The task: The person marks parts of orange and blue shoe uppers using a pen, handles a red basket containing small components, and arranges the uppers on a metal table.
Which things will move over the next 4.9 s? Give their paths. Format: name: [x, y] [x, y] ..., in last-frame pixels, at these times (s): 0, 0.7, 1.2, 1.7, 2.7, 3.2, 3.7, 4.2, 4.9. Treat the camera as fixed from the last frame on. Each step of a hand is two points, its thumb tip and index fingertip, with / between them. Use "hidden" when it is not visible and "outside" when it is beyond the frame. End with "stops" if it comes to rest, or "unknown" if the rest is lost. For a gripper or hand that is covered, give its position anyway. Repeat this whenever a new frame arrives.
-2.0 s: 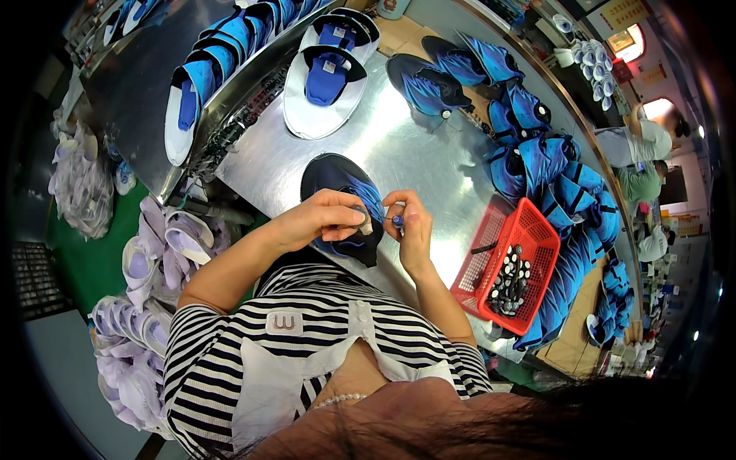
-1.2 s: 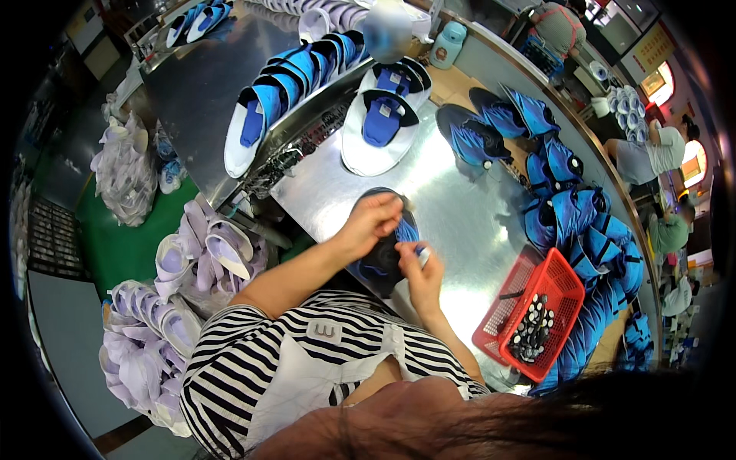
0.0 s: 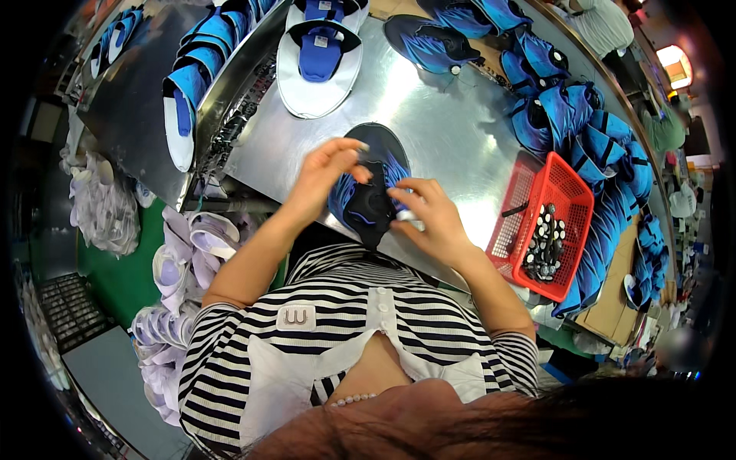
blue and white pen: [404, 213] [398, 222] [401, 219] [398, 229] [419, 160] [400, 213] [448, 97] [460, 48] [467, 14]
black and blue shoe upper: [369, 186] [375, 197] [376, 200] [375, 194] [373, 161] [380, 144] [385, 137] [321, 62] [324, 30]
black and blue shoe upper: [430, 45] [430, 45] [430, 45] [430, 45] [430, 45] [430, 45] [430, 45] [428, 46] [378, 94]
black and blue shoe upper: [501, 11] [501, 11] [501, 11] [501, 11] [501, 11] [501, 11] [501, 11] [501, 11] [459, 6]
left hand: [352, 149]/[364, 145] [365, 168]/[376, 174] [373, 178]/[385, 181] [377, 188]/[385, 191] [378, 207]/[385, 172] [374, 203]/[376, 189] [353, 149]/[377, 117] [305, 22]/[307, 11] [356, 142]/[376, 135]
right hand: [398, 219]/[397, 190] [386, 225]/[388, 201] [393, 227]/[392, 206] [387, 223]/[394, 211] [390, 174]/[397, 150] [385, 205]/[387, 193] [414, 106]/[408, 106] [451, 59]/[459, 41] [474, 25]/[478, 8]

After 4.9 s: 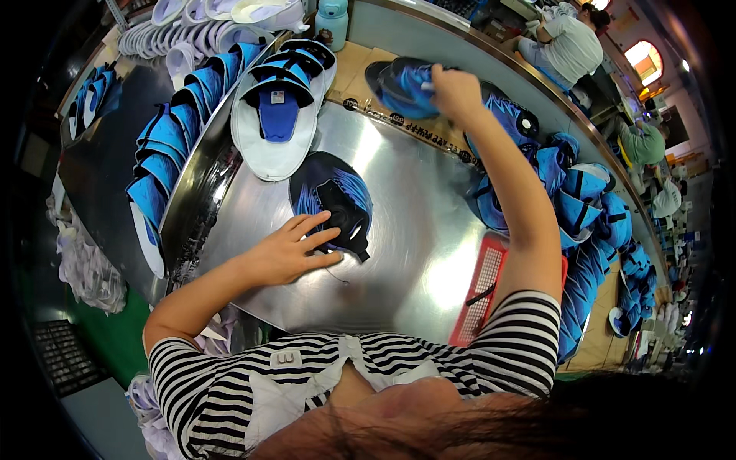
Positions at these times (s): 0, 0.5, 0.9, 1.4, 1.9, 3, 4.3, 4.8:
blue and white pen: [427, 86] [474, 266] [398, 273] [401, 324] [407, 300] [388, 316] [380, 321] [345, 305]
black and blue shoe upper: [332, 202] [327, 242] [309, 270] [308, 318] [313, 300] [316, 299] [327, 319] [333, 295]
black and blue shoe upper: [401, 92] [346, 182] stops
black and blue shoe upper: [416, 83] [389, 183] stops
black and blue shoe upper: hidden [473, 222] [455, 264] stops
left hand: [313, 260]/[331, 254] [311, 289]/[316, 289] [343, 306]/[355, 292] [351, 328]/[363, 327] [365, 315]/[371, 311] [363, 317]/[372, 331] [329, 257]/[332, 245] [327, 226]/[334, 219]
right hand: [434, 98]/[439, 77] [480, 266]/[492, 236] [380, 269]/[378, 244] [384, 333]/[380, 305] [383, 300]/[380, 293] [401, 305]/[385, 293] [353, 318]/[351, 294] [334, 306]/[330, 295]

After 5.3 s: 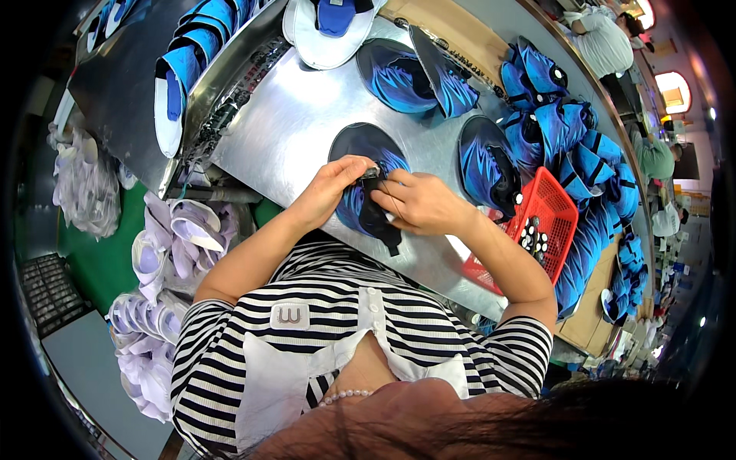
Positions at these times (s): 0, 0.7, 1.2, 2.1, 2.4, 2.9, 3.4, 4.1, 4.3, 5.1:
blue and white pen: [388, 202] [401, 217] [396, 222] [394, 250] [472, 133] [448, 118] [490, 101] [427, 214] stops
black and blue shoe upper: [369, 182] [375, 187] [377, 182] [381, 172] [392, 143] [305, 32] [310, 65] stops
black and blue shoe upper: [394, 78] [394, 78] [394, 78] [394, 78] [394, 78] [394, 78] [402, 75] [388, 213] [388, 212] [386, 194]
black and blue shoe upper: [445, 76] [445, 76] [445, 76] [445, 76] [445, 76] [416, 74] [508, 92] [499, 98] stops
left hand: [360, 164]/[374, 167] [364, 174]/[379, 178] [380, 218]/[382, 188] [373, 223]/[381, 215] [363, 134]/[389, 116] outside [389, 117]/[403, 100] [404, 167]/[411, 168] [401, 177]/[406, 179] [409, 221]/[410, 224]
right hand: [397, 218]/[379, 190] [391, 214]/[396, 202] [396, 215]/[391, 191] [387, 225]/[391, 216] [432, 130]/[431, 125] [436, 122]/[449, 105] [488, 104]/[495, 98] [414, 224]/[409, 198] [424, 223]/[415, 200] [443, 200]/[422, 193]

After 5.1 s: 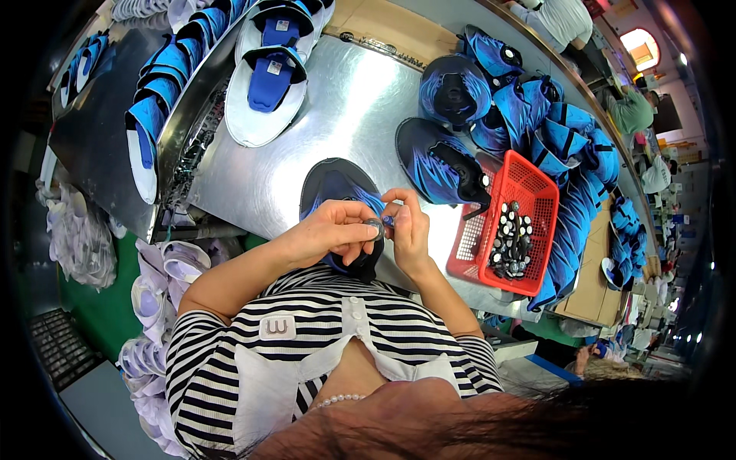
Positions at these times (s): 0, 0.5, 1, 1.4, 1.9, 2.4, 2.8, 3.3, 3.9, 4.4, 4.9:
blue and white pen: [389, 222] [388, 223] [392, 231] [408, 234] [354, 218] [368, 228] [378, 236] [378, 229] [407, 281] [409, 216] [400, 106]
black and blue shoe upper: [342, 207] [342, 206] [343, 222] [346, 215] [347, 210] [358, 212] [355, 205] [355, 199] [351, 205] [339, 223] [267, 113]
left hand: [373, 229]/[376, 232] [372, 225]/[375, 225] [354, 190]/[362, 190] [344, 158]/[349, 155] [350, 140]/[354, 143] [348, 202]/[357, 199] [357, 207]/[357, 206] [359, 228]/[357, 202] [334, 269]/[339, 252] [346, 231]/[342, 199] [257, 68]/[257, 58]
right hand: [404, 203]/[386, 200] [405, 205]/[385, 201] [377, 226]/[368, 222] [376, 230]/[382, 201] [336, 215]/[334, 207] [390, 248]/[369, 225] [374, 234]/[376, 220] [376, 226]/[365, 204] [383, 264]/[385, 250] [369, 206]/[370, 195] [378, 104]/[375, 103]

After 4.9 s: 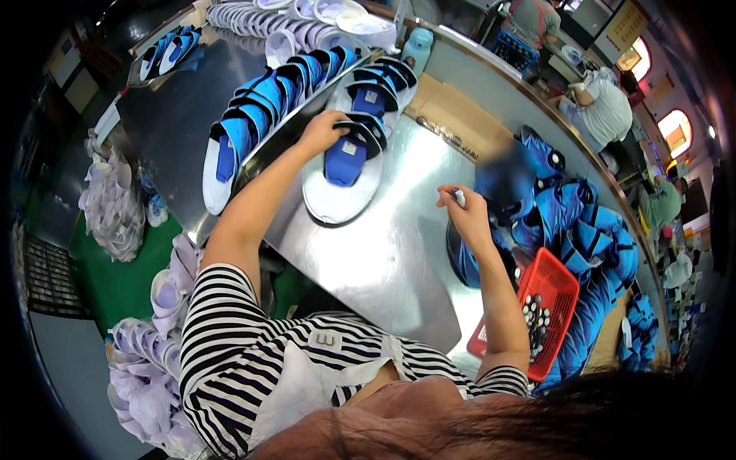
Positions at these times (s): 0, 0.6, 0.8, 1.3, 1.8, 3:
blue and white pen: [460, 198] [422, 82] [441, 108] [435, 55] [377, 99] [465, 224]
black and blue shoe upper: [343, 172] [361, 159] [357, 169] [296, 162] [171, 104] [225, 120]
black and blue shoe upper: [505, 181] [505, 181] [505, 181] [505, 181] [505, 181] [458, 198]
black and blue shoe upper: [468, 253] [468, 253] [468, 253] [468, 253] [468, 253] [407, 219]
stack of white-lined blue shoe uppers: [377, 92] [382, 94] [391, 104] [346, 60] [225, 69] [272, 74]
left hand: [344, 130]/[346, 120] [360, 120]/[344, 83] [369, 134]/[343, 98] [312, 104]/[313, 55] [203, 75]/[219, 56] [394, 258]/[411, 241]
right hand: [443, 193]/[440, 191] [417, 87]/[419, 79] [432, 110]/[432, 100] [411, 46]/[416, 29] [371, 103]/[365, 98] [469, 228]/[476, 221]

